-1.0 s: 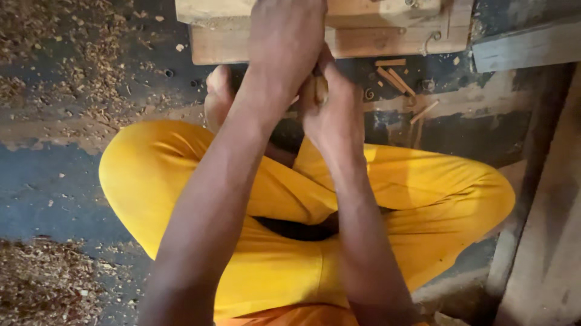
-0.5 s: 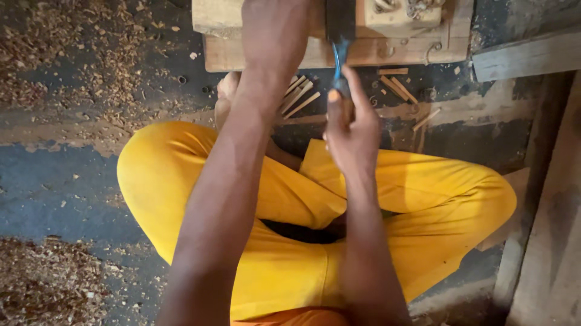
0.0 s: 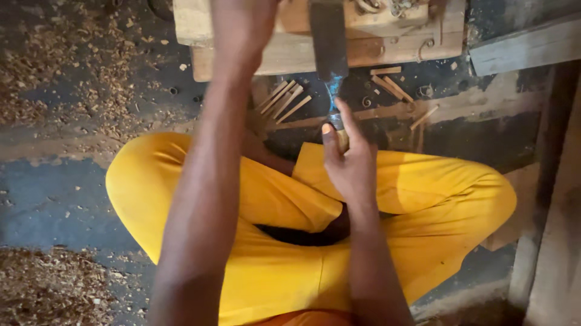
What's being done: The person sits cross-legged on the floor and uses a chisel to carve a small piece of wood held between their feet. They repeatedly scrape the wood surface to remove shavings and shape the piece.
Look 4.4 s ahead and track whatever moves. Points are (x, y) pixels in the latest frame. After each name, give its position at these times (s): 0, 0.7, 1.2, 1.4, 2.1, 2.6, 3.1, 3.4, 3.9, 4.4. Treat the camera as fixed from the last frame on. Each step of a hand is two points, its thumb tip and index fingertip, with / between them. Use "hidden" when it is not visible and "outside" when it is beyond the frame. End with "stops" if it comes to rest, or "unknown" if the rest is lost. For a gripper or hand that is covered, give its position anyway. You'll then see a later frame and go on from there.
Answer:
wide chisel with blue neck and wooden handle: (332, 80) (332, 83) (331, 83) (331, 84) (421, 83) (434, 92) (430, 95) stops
small thin wooden stick: hidden (316, 17) (319, 19) (317, 21) (318, 39) (307, 56) (307, 62) (307, 66) (307, 73) (301, 69)
right hand: (328, 128)/(338, 99) (325, 132)/(337, 98) (323, 133)/(335, 96) (323, 133)/(334, 96) (421, 142)/(433, 111) (434, 138)/(448, 115) (432, 141)/(444, 117) (430, 141)/(444, 118) (428, 142)/(441, 117) (433, 142)/(444, 118)

